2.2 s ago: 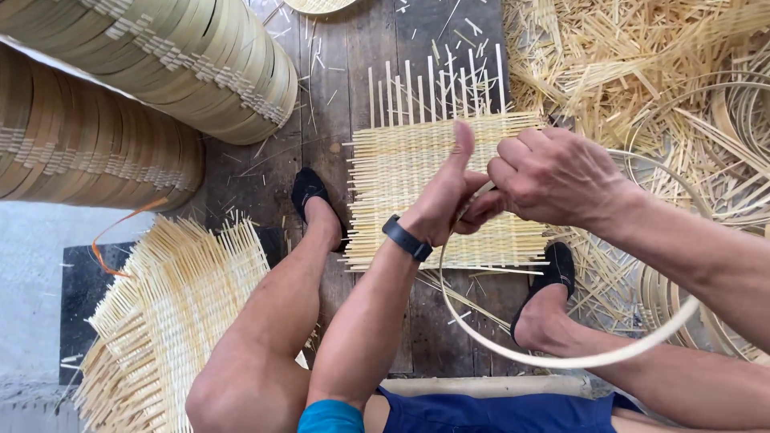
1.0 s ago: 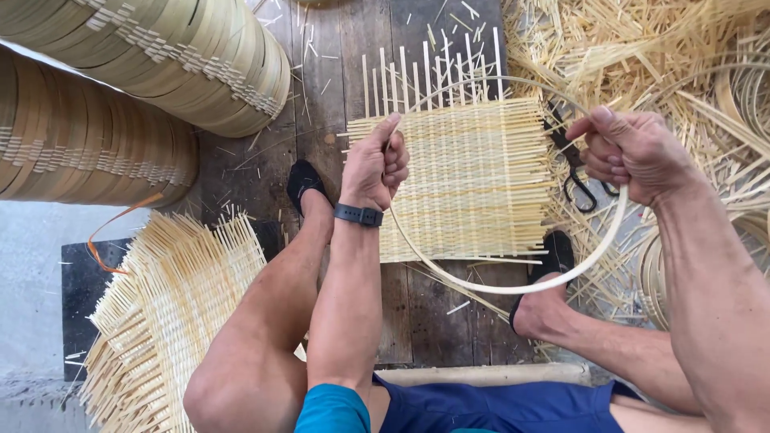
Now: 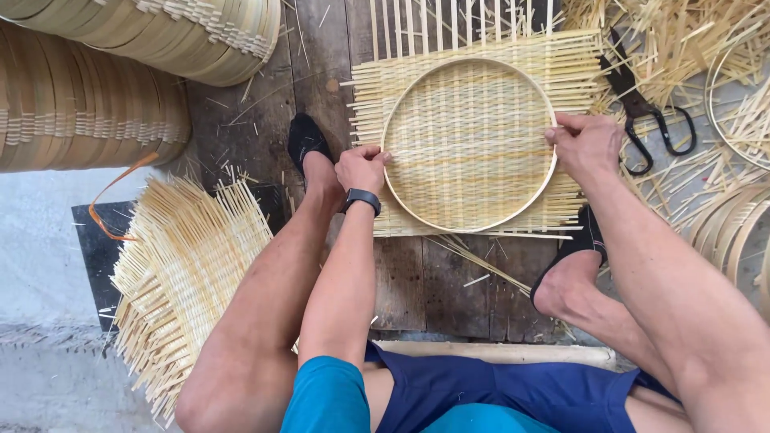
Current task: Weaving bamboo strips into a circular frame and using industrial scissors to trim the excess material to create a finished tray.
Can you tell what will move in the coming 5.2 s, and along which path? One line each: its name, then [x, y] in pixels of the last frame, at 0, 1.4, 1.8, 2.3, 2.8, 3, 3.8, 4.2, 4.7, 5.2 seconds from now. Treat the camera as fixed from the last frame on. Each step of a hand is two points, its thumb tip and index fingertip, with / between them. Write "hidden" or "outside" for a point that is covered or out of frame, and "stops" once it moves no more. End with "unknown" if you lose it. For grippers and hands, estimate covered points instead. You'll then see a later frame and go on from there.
bamboo hoop: [469, 143] [471, 143] [471, 144] [468, 150] [464, 155] [464, 152] [469, 136] [465, 128] [462, 134] [461, 143]
woven bamboo mat: [472, 135] [472, 135] [472, 135] [472, 135] [472, 135] [472, 135] [472, 140] [468, 134] [461, 142] [461, 147]
left hand: [385, 156]/[376, 150] [380, 147]/[374, 133] [383, 157]/[378, 149] [385, 160]/[378, 153] [384, 167]/[377, 159] [382, 162]/[378, 156] [446, 62]/[443, 55] [449, 60]/[453, 54] [449, 58]/[435, 82] [445, 65]/[431, 89]
right hand: [550, 133]/[555, 116] [558, 126]/[563, 118] [552, 138]/[557, 127] [548, 142]/[556, 134] [546, 143]/[554, 136] [546, 144]/[552, 136] [428, 216]/[431, 172] [464, 68]/[468, 41] [463, 50]/[465, 56] [499, 60]/[501, 106]

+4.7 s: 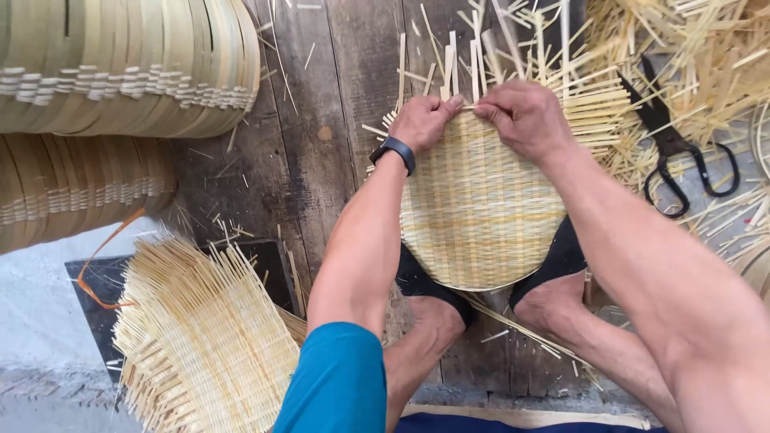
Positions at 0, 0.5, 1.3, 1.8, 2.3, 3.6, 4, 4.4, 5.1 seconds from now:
bamboo hoop: [479, 196] [479, 196] [468, 217] [468, 217] [467, 201] hidden hidden hidden hidden
woven bamboo mat: [479, 192] [479, 194] [468, 217] [468, 217] [467, 201] [493, 219] [475, 222] [479, 213] [501, 214]
round wooden mold with two handles: hidden hidden hidden hidden hidden [495, 214] [479, 218] [483, 210] [504, 209]
large black scissors: [670, 141] [670, 141] [670, 141] [670, 141] [670, 141] [660, 201] [672, 218] [573, 180] [604, 197]
left hand: [460, 98]/[444, 120] [455, 102]/[440, 129] [353, 171]/[358, 174] [356, 214]/[354, 215] [355, 188]/[370, 186] [506, 256]/[508, 169] [520, 256]/[462, 177] [502, 250]/[464, 186] [556, 206]/[476, 173]
right hand: [477, 106]/[479, 107] [522, 98]/[525, 148] [667, 108]/[658, 128] [685, 210]/[685, 197] [565, 197]/[579, 197] [633, 264]/[649, 244] [650, 246]/[662, 250] [565, 199]/[577, 223] [606, 231]/[649, 217]

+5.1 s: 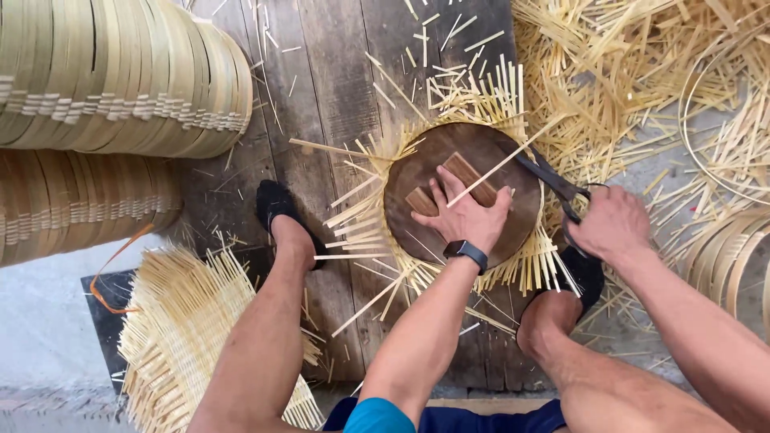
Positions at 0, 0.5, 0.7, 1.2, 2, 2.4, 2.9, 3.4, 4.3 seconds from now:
large black scissors: [558, 184] [540, 149] [576, 161] [580, 159] [535, 151] [526, 150] [528, 149] [541, 153] [564, 159]
left hand: [507, 191]/[437, 167] [514, 195]/[440, 165] [510, 212]/[445, 163] [498, 238]/[464, 164] [475, 244]/[482, 181] [462, 242]/[485, 200] [449, 251]/[481, 224] [485, 184]/[415, 182] [490, 239]/[440, 176]
right hand: [565, 217]/[605, 202] [563, 176]/[603, 155] [590, 178]/[616, 175] [602, 184]/[623, 178] [556, 171]/[588, 152] [558, 176]/[583, 148] [551, 163]/[572, 128] [562, 178]/[591, 155] [565, 166]/[575, 150]

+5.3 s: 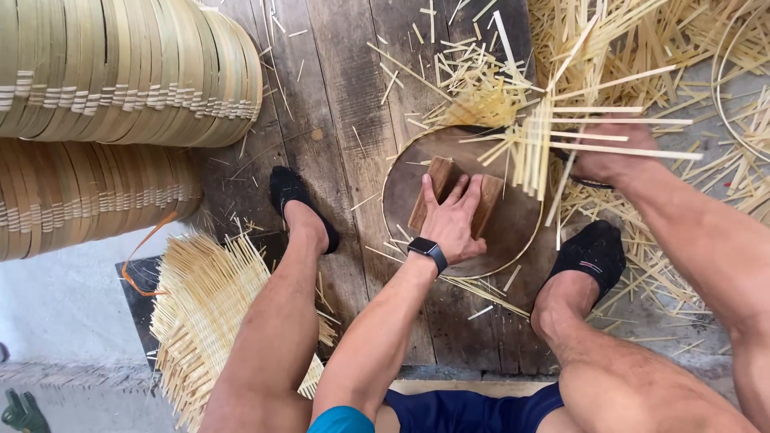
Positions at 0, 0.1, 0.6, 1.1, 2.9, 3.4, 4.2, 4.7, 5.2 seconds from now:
round wooden mold with two handles: [463, 201] [462, 201] [463, 204] [468, 200] [458, 207] [465, 213] [466, 216] [462, 217] [460, 215]
large black scissors: [568, 154] [575, 150] [587, 147] [588, 142] outside [629, 140] stops
bunch of bamboo offcuts: [541, 130] [541, 130] [541, 130] [541, 130] outside hidden hidden hidden hidden
left hand: [483, 244]/[473, 172] [478, 246]/[477, 176] [481, 241]/[482, 180] [468, 247]/[497, 201] [469, 257]/[484, 228] [478, 134]/[468, 131] [422, 132]/[414, 138] [396, 184]/[390, 183] [393, 250]/[402, 262]
right hand: [557, 147]/[577, 135] [580, 141]/[595, 132] [602, 159]/[631, 122] [581, 141]/[595, 107] [733, 28]/outside [573, 196]/[581, 184] [526, 217]/[553, 222] [561, 207]/[566, 202] [528, 231]/[543, 238]

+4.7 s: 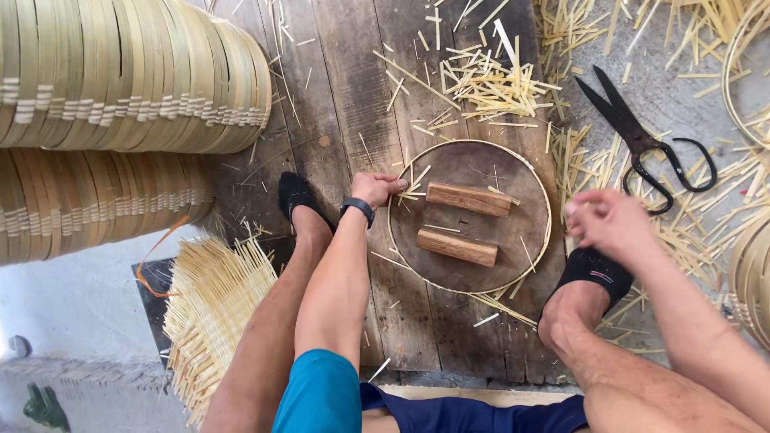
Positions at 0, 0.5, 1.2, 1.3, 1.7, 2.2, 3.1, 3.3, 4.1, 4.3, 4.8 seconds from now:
bamboo hoop: [470, 216] [468, 215] [473, 201] [475, 200] [462, 195] [528, 162] [405, 151] [409, 143] outside stops
woven bamboo mat: hidden hidden hidden hidden hidden [525, 153] [405, 150] [409, 142] outside stops
round wooden mold with two handles: [470, 216] [459, 222] [466, 220] [470, 219] [461, 220] [531, 254] [529, 286] [516, 272] [541, 253] [494, 226] [443, 240]
woven bamboo mat: [225, 307] [225, 307] [225, 307] [225, 307] [225, 307] [225, 307] [225, 307] [225, 307] [225, 307] [225, 307] [224, 326]
left hand: [405, 183]/[399, 181] [401, 248]/[409, 260] [437, 256]/[445, 259] [452, 265]/[458, 265] [430, 252]/[423, 244] [477, 224]/[462, 184] [318, 180]/[339, 171] [381, 213]/[385, 205] [351, 120]/[354, 125] [323, 218]/[312, 193] [302, 225]/[304, 211]
right hand: [571, 208]/[576, 203] [537, 232]/[552, 240] [548, 227]/[549, 229] [545, 233]/[553, 235] [539, 219]/[565, 197] [485, 218]/[507, 172] [572, 262]/[564, 222] [573, 270]/[566, 231] [622, 271]/[614, 236] [581, 236]/[571, 210] [567, 211]/[568, 212]

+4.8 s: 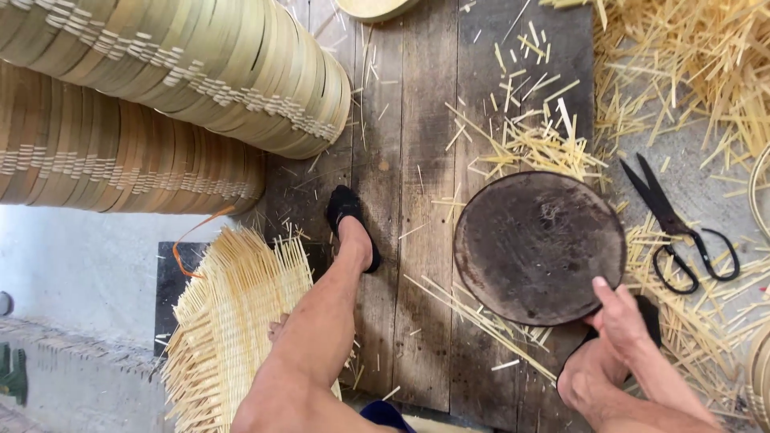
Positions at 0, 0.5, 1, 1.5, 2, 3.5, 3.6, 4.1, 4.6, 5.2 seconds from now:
round wooden mold with two handles: [539, 248] [491, 245] hidden hidden hidden hidden hidden hidden hidden hidden
woven bamboo mat: [247, 313] [221, 264] [508, 247] [510, 243] [510, 240] [502, 256] stops
bamboo hoop: hidden hidden hidden hidden hidden [540, 233] [538, 243] [530, 228] [524, 255] [501, 241]
left hand: [381, 223]/[373, 216] [354, 234]/[366, 251] [483, 340]/[506, 317] [426, 242]/[406, 235] [424, 244]/[414, 237] [385, 206]/[410, 208] [395, 210]/[418, 219] [400, 216]/[409, 241] [402, 209]/[414, 230] [424, 244]/[418, 219]
right hand: [597, 274]/[593, 279] [570, 284]/[555, 284] [590, 249]/[575, 242] [593, 255]/[589, 240] [604, 247]/[602, 240] [728, 184]/[678, 211] [682, 197]/[648, 224] [718, 204]/[654, 232] [671, 225]/[636, 244] [583, 247]/[591, 238]

